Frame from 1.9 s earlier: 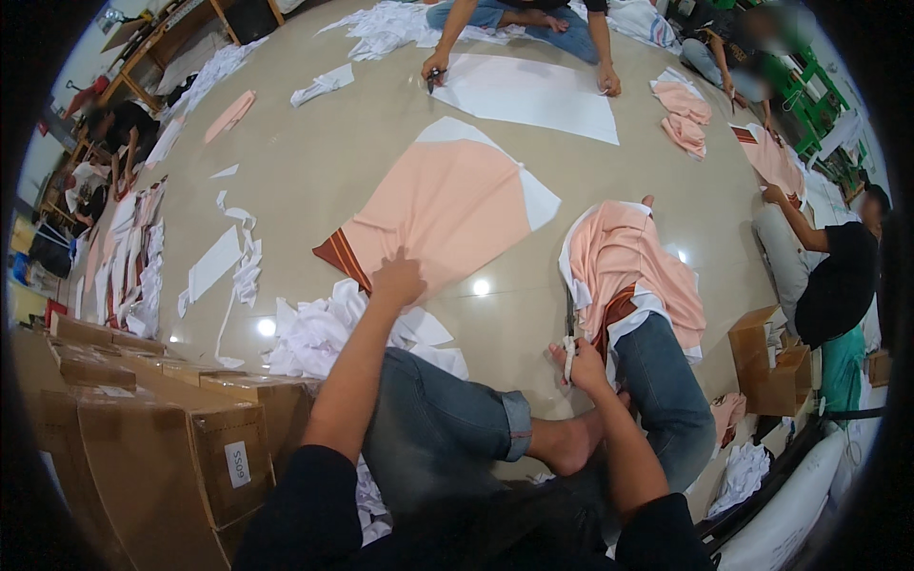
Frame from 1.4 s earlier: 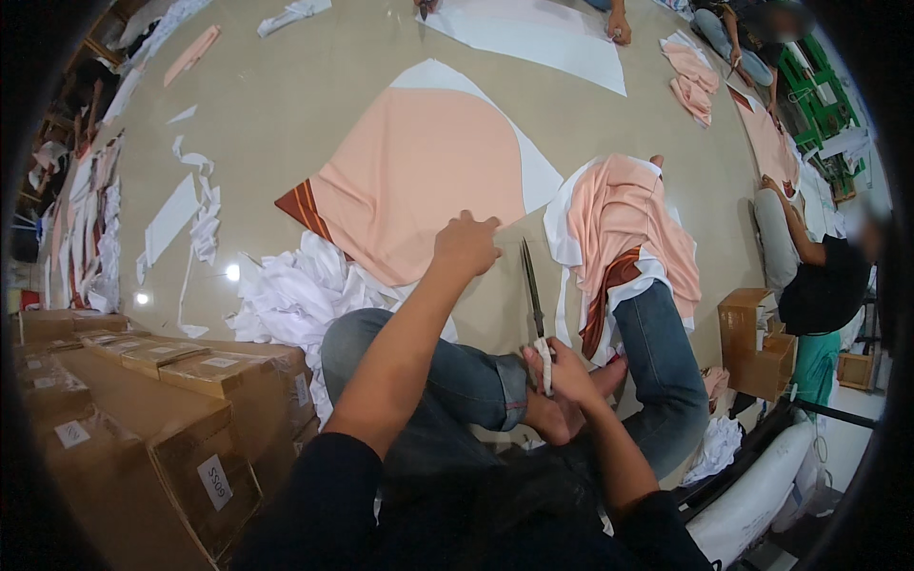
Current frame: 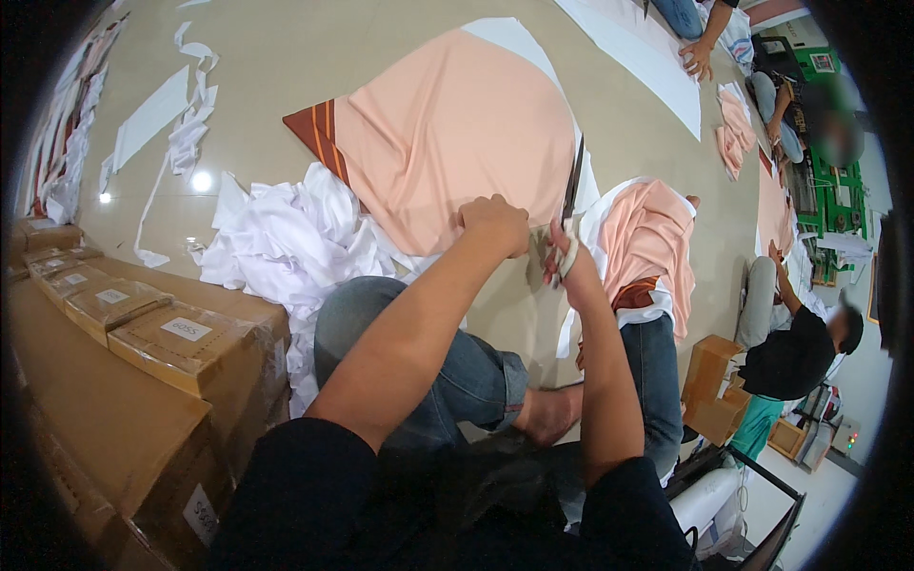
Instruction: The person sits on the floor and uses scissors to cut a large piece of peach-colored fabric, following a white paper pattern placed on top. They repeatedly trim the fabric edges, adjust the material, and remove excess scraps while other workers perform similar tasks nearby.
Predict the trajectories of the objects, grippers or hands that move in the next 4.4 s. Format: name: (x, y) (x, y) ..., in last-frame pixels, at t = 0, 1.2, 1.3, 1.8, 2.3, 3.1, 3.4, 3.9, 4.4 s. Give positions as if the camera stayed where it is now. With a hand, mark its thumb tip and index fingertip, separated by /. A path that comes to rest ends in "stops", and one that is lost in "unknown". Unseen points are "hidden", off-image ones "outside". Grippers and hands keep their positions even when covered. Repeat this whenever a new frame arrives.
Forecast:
large scissors with white-wrapped handles: (568, 211) (560, 304) (547, 318) (541, 328) (537, 277) (553, 264) (567, 243) (572, 213) (569, 189)
peach fabric panel with brown striped cuff: (443, 136) (445, 165) (443, 164) (453, 168) (455, 167) (449, 168) (448, 169) (447, 167) (447, 158)
left hand: (521, 251)/(516, 221) (502, 230)/(503, 227) (490, 230)/(495, 229) (509, 240)/(517, 233) (514, 238)/(512, 235) (506, 240)/(508, 237) (505, 243)/(510, 239) stops
right hand: (551, 222)/(548, 242) (543, 332)/(547, 338) (528, 343)/(531, 348) (523, 351)/(529, 357) (513, 290)/(513, 306) (532, 282)/(535, 295) (551, 265)/(553, 278) (563, 238)/(566, 248) (559, 217)/(569, 222)

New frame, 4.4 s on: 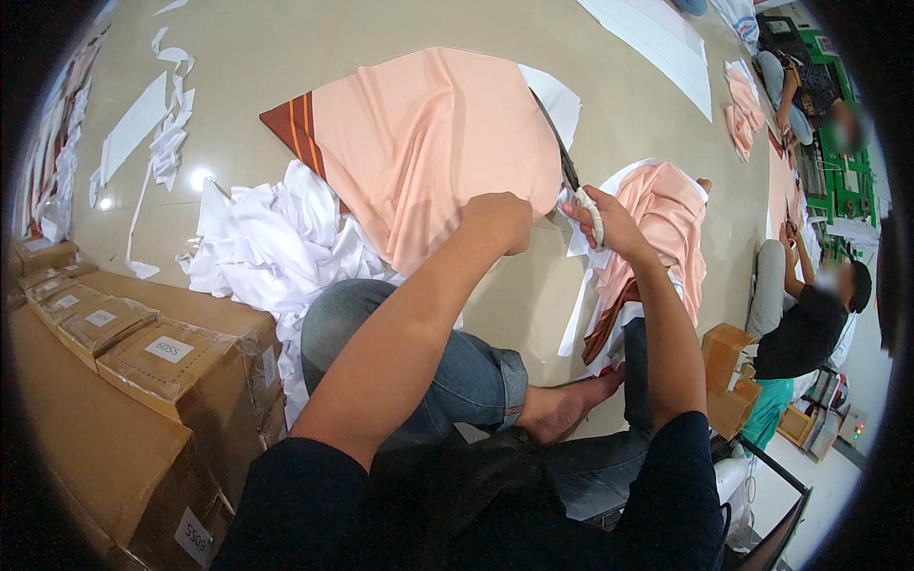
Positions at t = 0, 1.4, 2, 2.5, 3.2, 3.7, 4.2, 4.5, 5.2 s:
large scissors with white-wrapped handles: (571, 174) (583, 154) (607, 333) (648, 337) (667, 351) (649, 344) (637, 340) (625, 340) (589, 322)
peach fabric panel with brown striped cuff: (426, 148) (412, 134) (510, 238) hidden hidden hidden hidden hidden hidden
large peach fabric sheet with white border: (660, 228) (660, 228) (660, 228) (660, 228) (575, 216) (572, 206) (564, 167) (547, 191) (586, 149)
left hand: (500, 238)/(505, 233) (452, 116)/(444, 96) (459, 216)/(485, 215) (516, 214)/(526, 174) (419, 230)/(460, 138) (543, 237)/(550, 201) (479, 161)/(461, 113) (525, 197)/(521, 130) (488, 198)/(515, 136)
right hand: (561, 205)/(572, 209) (568, 174)/(571, 193) (585, 376)/(583, 367) (636, 361)/(616, 357) (653, 372)/(629, 372) (638, 365)/(614, 363) (625, 365)/(602, 365) (608, 367)/(594, 369) (570, 349)/(561, 354)

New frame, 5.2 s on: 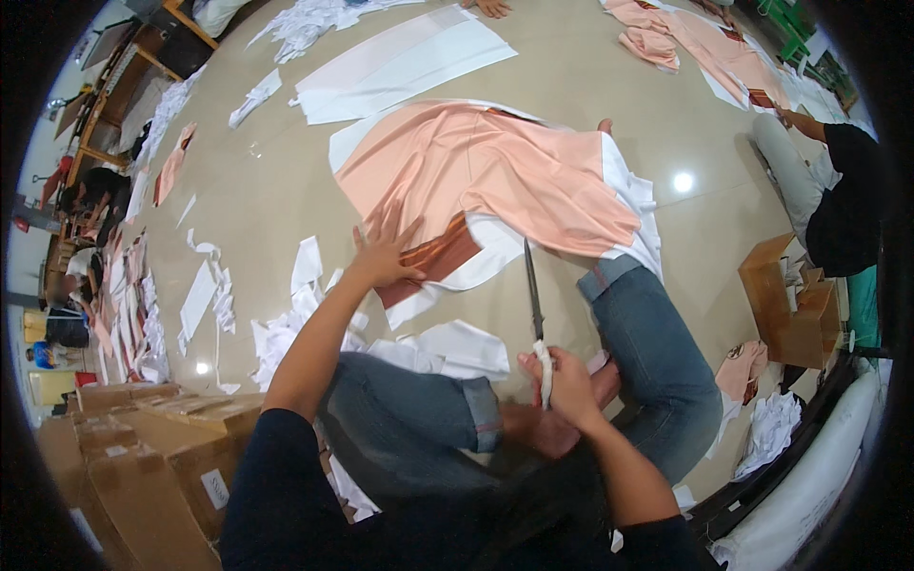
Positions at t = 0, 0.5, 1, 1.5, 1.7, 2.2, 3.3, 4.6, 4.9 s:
large scissors with white-wrapped handles: (538, 325) (575, 349) (526, 378) (509, 382) (506, 367) (509, 360) (496, 345) (473, 342) (463, 340)
large peach fabric sheet with white border: (486, 183) (467, 209) (468, 218) (470, 228) stops
left hand: (425, 266)/(422, 211) (456, 344)/(451, 301) (469, 348)/(457, 331) (464, 332)/(467, 324) (461, 330)/(466, 327) (459, 328)/(462, 327) (449, 330)/(456, 331) (448, 328)/(450, 330) (451, 324)/(452, 323)
right hand: (520, 357)/(528, 365) (559, 385)/(594, 373) (521, 413)/(537, 411) (499, 410)/(518, 419) (497, 393)/(514, 402) (497, 388)/(512, 393) (482, 372)/(501, 381) (474, 348)/(477, 379) (466, 338)/(459, 372)

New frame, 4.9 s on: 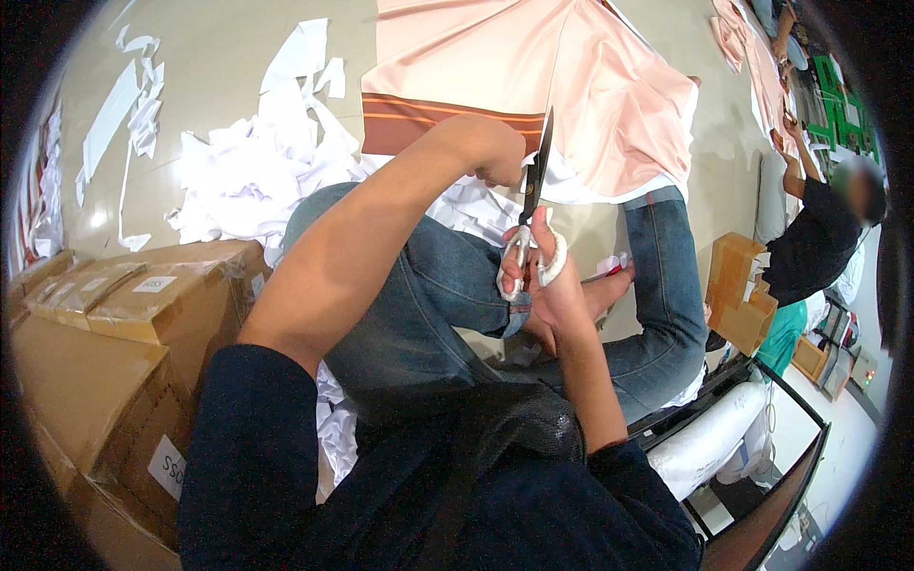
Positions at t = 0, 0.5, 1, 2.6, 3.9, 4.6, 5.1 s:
large scissors with white-wrapped handles: (531, 204) (530, 197) (529, 202) (527, 148) (557, 119) (555, 210) (536, 184)
large peach fabric sheet with white border: (550, 86) (547, 83) (548, 83) (540, 81) (535, 64) (547, 112) (539, 110)
left hand: (497, 177)/(486, 176) (495, 173)/(482, 172) (488, 172)/(477, 174) (490, 160)/(508, 77) (491, 155)/(511, 96) (491, 154)/(505, 66) (494, 157)/(501, 69)
right hand: (549, 204)/(504, 239) (533, 200)/(504, 230) (531, 209)/(506, 237) (506, 158)/(505, 184) (547, 134)/(542, 152) (551, 250)/(554, 251) (518, 209)/(523, 220)

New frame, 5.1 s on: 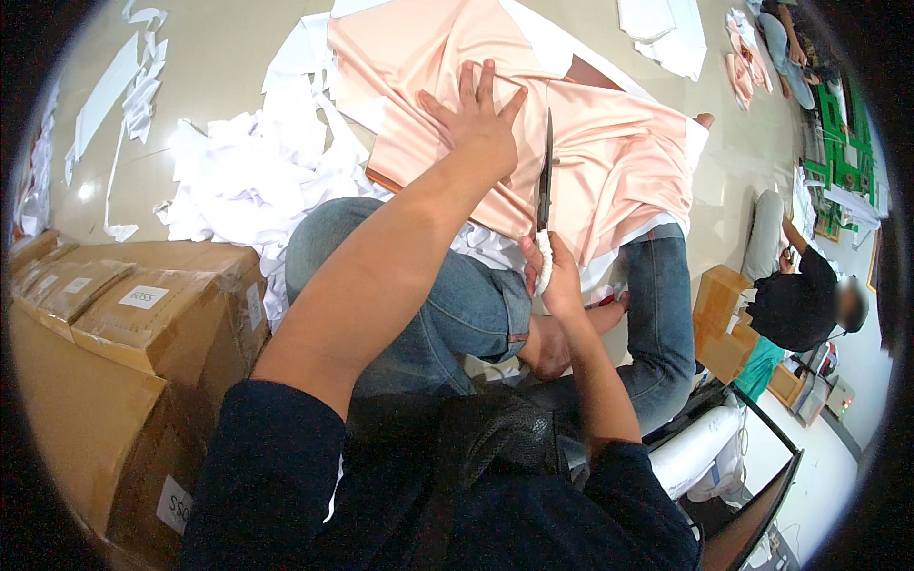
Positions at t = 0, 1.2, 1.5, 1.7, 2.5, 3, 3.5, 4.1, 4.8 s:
large scissors with white-wrapped handles: (543, 211) (548, 167) (547, 170) (560, 186) (529, 176) (533, 173) (532, 165) (544, 143) (559, 132)
large peach fabric sheet with white border: (554, 136) (566, 130) (567, 130) (576, 132) (592, 148) (601, 159) (608, 162) (619, 166) (636, 175)
left hand: (503, 178)/(521, 89) (507, 175)/(531, 109) (509, 181)/(532, 112) (519, 146)/(547, 73) (493, 161)/(514, 88) (489, 169)/(508, 88) (499, 187)/(505, 87) (498, 166)/(506, 91) (484, 164)/(504, 90)
right hand: (523, 236)/(525, 245) (524, 186)/(530, 205) (522, 191)/(530, 205) (550, 216)/(546, 222) (509, 194)/(504, 208) (515, 190)/(509, 210) (517, 177)/(507, 196) (532, 156)/(521, 179) (541, 152)/(545, 171)

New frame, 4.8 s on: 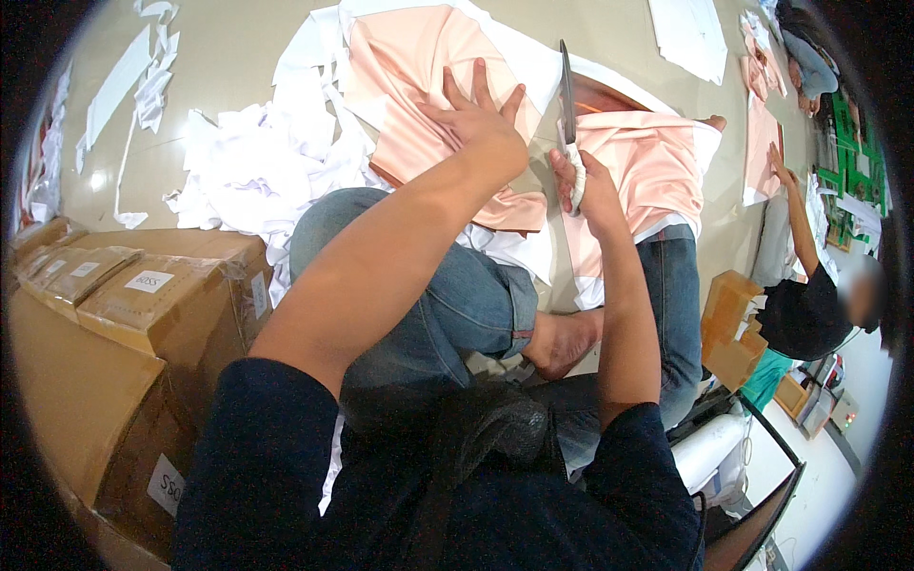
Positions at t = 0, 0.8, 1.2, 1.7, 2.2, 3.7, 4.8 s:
large scissors with white-wrapped handles: (570, 128) (626, 157) (624, 156) (584, 195) (553, 229) (552, 216) (564, 131)
peach fabric panel with brown striped cuff: hidden (513, 161) (467, 32) (444, 42) (444, 62) (442, 74) hidden
left hand: (493, 159)/(515, 86) (532, 215)/(551, 201) (529, 121)/(518, 71) (516, 147)/(492, 118) (519, 164)/(515, 140) (511, 150)/(522, 60) unknown
right hand: (551, 149)/(555, 168) (642, 167)/(604, 181) (637, 168)/(603, 180) (576, 223)/(573, 224) (536, 261)/(537, 263) (534, 242)/(536, 252) (544, 160)/(556, 167)

